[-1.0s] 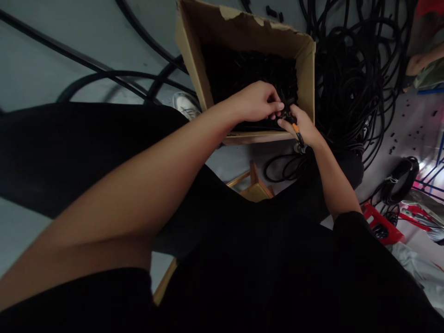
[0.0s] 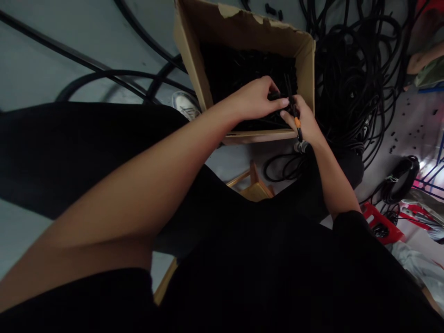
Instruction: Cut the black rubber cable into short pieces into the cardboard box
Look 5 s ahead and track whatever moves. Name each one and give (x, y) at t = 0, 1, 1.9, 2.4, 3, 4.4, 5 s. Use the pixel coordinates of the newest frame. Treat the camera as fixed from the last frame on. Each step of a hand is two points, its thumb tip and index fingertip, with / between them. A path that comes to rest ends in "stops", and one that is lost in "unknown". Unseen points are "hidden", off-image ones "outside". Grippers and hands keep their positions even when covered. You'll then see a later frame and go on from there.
black scissors with orange trim: (282, 105) (258, 81) (282, 97) (294, 104) (289, 113) (284, 117) (288, 121)
long black rubber cable: (275, 96) (252, 41) (269, 69) (269, 68) (269, 70) (269, 88) (269, 92)
left hand: (284, 105)/(280, 98) (263, 53)/(258, 53) (274, 86)/(281, 81) (272, 87)/(276, 83) (267, 83)/(264, 80) (266, 97)/(263, 95) (267, 97)/(270, 93)

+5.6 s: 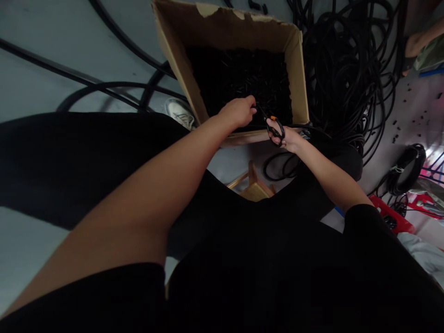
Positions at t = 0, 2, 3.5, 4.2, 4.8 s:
left hand: (253, 111)/(255, 107) (250, 117)/(253, 123) (264, 106)/(259, 100) (268, 106)/(266, 102) (266, 110)/(268, 108)
right hand: (254, 114)/(271, 133) (254, 123)/(269, 136) (254, 126)/(267, 132) (253, 111)/(269, 123) (254, 111)/(266, 122)

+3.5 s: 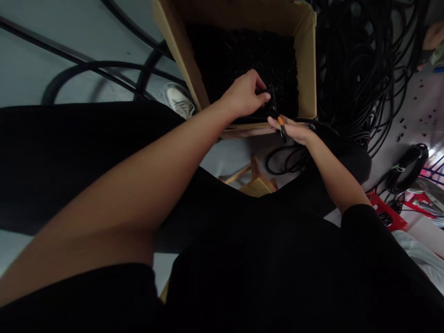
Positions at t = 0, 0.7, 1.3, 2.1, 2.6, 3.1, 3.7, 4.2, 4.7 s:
long black rubber cable: (264, 91) (265, 94) (267, 100) (265, 98) (263, 92) (263, 95) (266, 99) stops
left hand: (270, 97)/(266, 90) (275, 98)/(272, 93) (272, 102)/(274, 99) (270, 106)/(270, 108) (273, 100)/(267, 96) (273, 106)/(270, 99) (272, 106)/(274, 104) (267, 107)/(267, 104) (272, 111)/(269, 98)
right hand: (259, 119)/(272, 126) (259, 102)/(275, 116) (260, 102)/(272, 115) (261, 118)/(275, 124) (261, 114)/(276, 121) (258, 113)/(276, 120) (259, 108)/(278, 120) (258, 112)/(277, 121) (259, 121)/(274, 122)

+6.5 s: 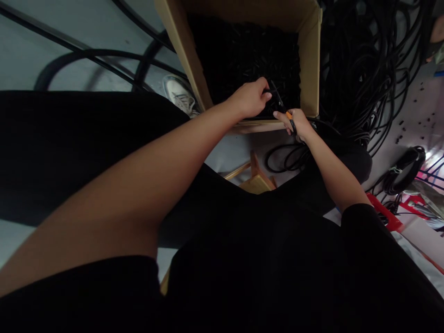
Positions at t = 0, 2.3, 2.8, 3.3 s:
long black rubber cable: (268, 92) (266, 93) (262, 98) (267, 65)
left hand: (276, 96)/(273, 93) (277, 105)/(270, 100) (266, 107)/(262, 103) (278, 71)/(259, 71)

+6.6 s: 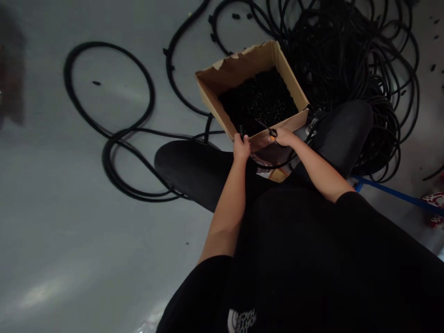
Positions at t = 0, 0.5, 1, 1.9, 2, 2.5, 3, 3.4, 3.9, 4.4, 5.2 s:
black scissors with orange trim: (271, 131) (266, 129) (271, 132) (279, 139) (279, 139) (279, 137) (276, 136) (277, 138) (276, 138) (276, 140) (274, 143)
long black rubber cable: hidden (227, 135) (242, 138) (263, 144) (263, 145) (266, 151) (264, 149) (265, 150) (265, 152) stops
right hand: (270, 138)/(273, 137) (270, 136)/(270, 127) unknown

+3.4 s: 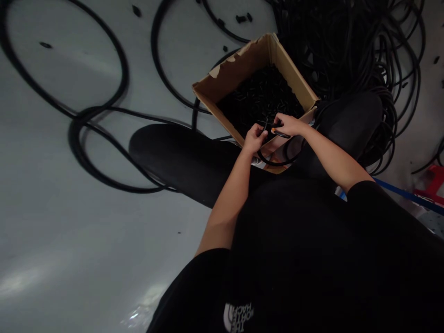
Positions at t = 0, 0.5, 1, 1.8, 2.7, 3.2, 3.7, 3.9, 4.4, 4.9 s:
black scissors with orange trim: (275, 128) (273, 128) (274, 130) (272, 133) (271, 133) (270, 133) (271, 133) (272, 135) (274, 137) (272, 134)
right hand: (273, 132)/(274, 126) (275, 132)/(274, 128) (275, 135)/(274, 133) (270, 138)/(273, 131) (269, 138)/(272, 131) (270, 139)/(272, 132) (272, 137)/(270, 133) (273, 137)/(273, 140) (276, 139)/(275, 140) (274, 141)/(270, 134)

